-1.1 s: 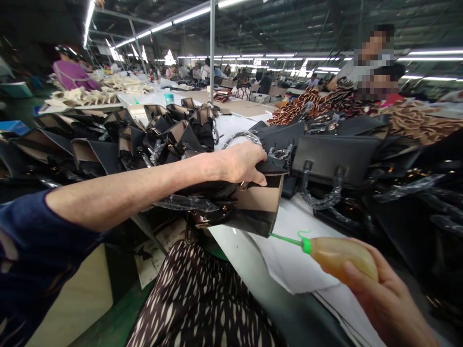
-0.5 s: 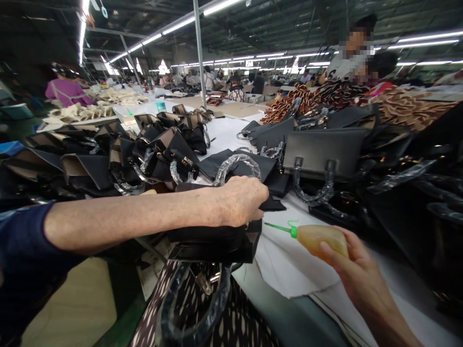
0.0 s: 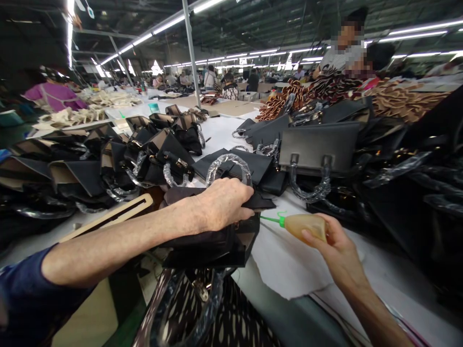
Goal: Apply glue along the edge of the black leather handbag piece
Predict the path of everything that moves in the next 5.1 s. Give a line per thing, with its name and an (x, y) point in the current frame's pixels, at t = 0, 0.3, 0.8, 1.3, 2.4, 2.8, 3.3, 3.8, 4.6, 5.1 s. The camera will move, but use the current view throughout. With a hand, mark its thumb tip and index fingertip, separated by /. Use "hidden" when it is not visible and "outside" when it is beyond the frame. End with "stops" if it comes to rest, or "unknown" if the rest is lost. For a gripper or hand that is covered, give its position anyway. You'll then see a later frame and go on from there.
black leather handbag with wrapped handles: (213, 239) (213, 247) (216, 265) (214, 273) (213, 277) stops
glue bottle with green nozzle: (304, 227) (303, 228) (304, 232) (307, 234) (308, 245) (311, 252) (312, 261) (313, 273) (310, 288) (308, 295)
left hand: (247, 211)/(240, 207) (248, 217)/(239, 213) (244, 238)/(237, 233) (243, 245)/(236, 241) stops
right hand: (304, 228)/(312, 217) (302, 230)/(309, 218) (302, 232)/(307, 219) (306, 233)/(310, 221) (306, 240)/(309, 229) (310, 248)/(310, 236) (310, 257)/(312, 241) (309, 272)/(308, 251) (308, 286)/(304, 262) (309, 287)/(298, 278)

